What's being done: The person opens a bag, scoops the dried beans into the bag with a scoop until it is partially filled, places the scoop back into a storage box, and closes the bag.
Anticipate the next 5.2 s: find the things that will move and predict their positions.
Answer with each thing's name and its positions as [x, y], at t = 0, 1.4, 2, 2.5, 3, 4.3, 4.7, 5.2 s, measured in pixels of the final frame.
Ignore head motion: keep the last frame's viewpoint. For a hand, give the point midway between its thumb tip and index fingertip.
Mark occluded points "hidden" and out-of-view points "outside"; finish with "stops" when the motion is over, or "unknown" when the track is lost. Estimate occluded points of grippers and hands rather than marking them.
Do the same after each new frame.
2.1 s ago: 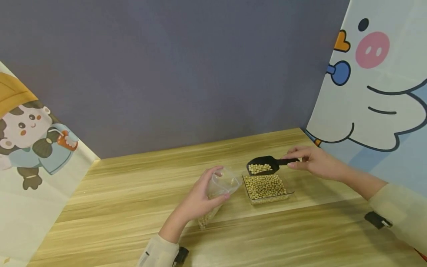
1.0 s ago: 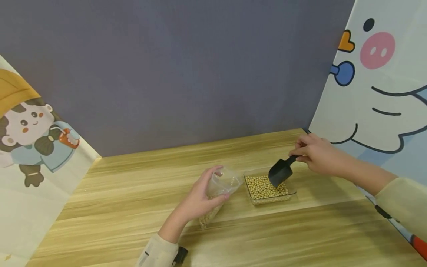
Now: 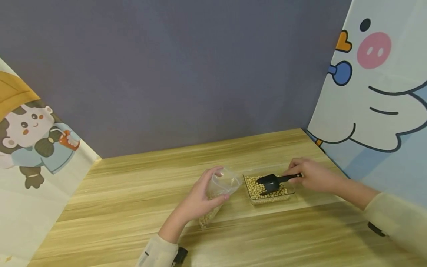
black plastic scoop: [272, 182] [268, 182] [268, 167] [248, 170] [236, 171] [273, 175] [268, 177] [265, 179]
left hand: [228, 183] [228, 183] [229, 183] [230, 183] [227, 180] [218, 173] stops
right hand: [288, 181] [285, 182] [287, 166] [267, 165] [254, 163] [289, 171] [283, 175] [279, 178]

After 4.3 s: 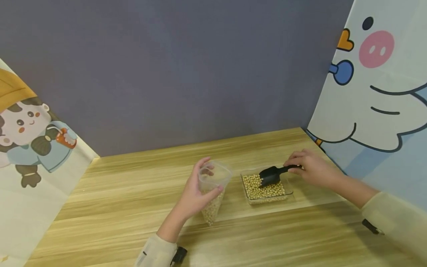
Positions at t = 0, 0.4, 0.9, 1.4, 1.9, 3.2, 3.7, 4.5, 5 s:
black plastic scoop: [273, 174] [268, 176] [265, 178] [263, 183] [264, 181] [226, 165] [233, 162] [280, 181] [276, 186]
right hand: [289, 171] [283, 175] [279, 178] [278, 181] [280, 179] [245, 157] [255, 153] [294, 171] [291, 184]

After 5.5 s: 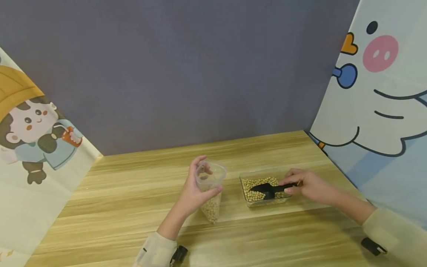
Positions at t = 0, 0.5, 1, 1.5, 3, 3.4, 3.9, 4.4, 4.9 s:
black plastic scoop: [270, 190] [272, 188] [269, 163] [235, 156] [277, 167] [282, 177] [266, 181] [278, 181] [273, 186]
right hand: [284, 189] [289, 185] [290, 162] [257, 148] [299, 159] [295, 162] [279, 173] [292, 166] [291, 177]

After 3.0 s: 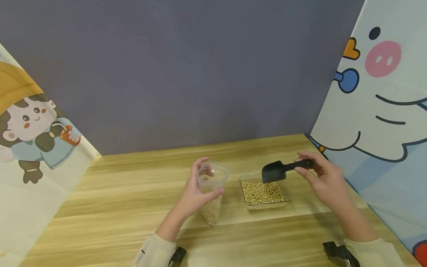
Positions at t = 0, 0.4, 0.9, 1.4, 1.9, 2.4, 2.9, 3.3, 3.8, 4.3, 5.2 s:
black plastic scoop: [278, 170] [283, 180] [267, 184] [280, 184] [274, 190] [271, 192] [267, 194] [268, 192] [271, 197] [271, 196] [270, 191]
right hand: [301, 162] [296, 166] [280, 176] [294, 169] [292, 181] [292, 190] [282, 196] [283, 195] [285, 197] [285, 195] [291, 190]

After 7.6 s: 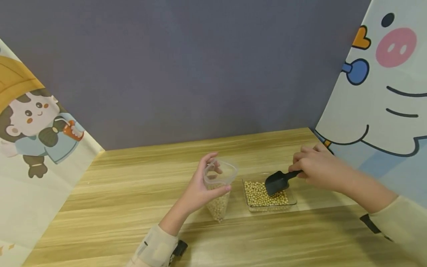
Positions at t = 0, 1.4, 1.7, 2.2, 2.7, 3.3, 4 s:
black plastic scoop: [280, 181] [265, 189] [264, 190] [271, 172] [246, 154] [244, 156] [284, 184]
right hand: [297, 178] [281, 190] [280, 189] [290, 171] [269, 150] [266, 149] [297, 173]

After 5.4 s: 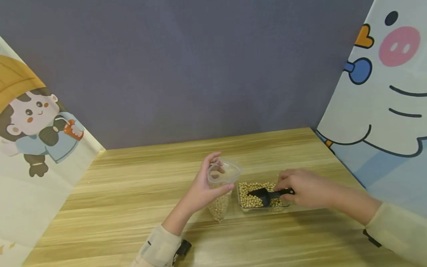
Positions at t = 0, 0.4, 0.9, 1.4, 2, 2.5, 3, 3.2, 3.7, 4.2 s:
black plastic scoop: [266, 196] [263, 196] [265, 194] [270, 177] [243, 159] [240, 157] [270, 166] [277, 179] [272, 182] [265, 184]
right hand: [280, 199] [279, 201] [283, 195] [291, 177] [266, 153] [261, 149] [288, 156] [288, 167] [286, 176] [280, 182]

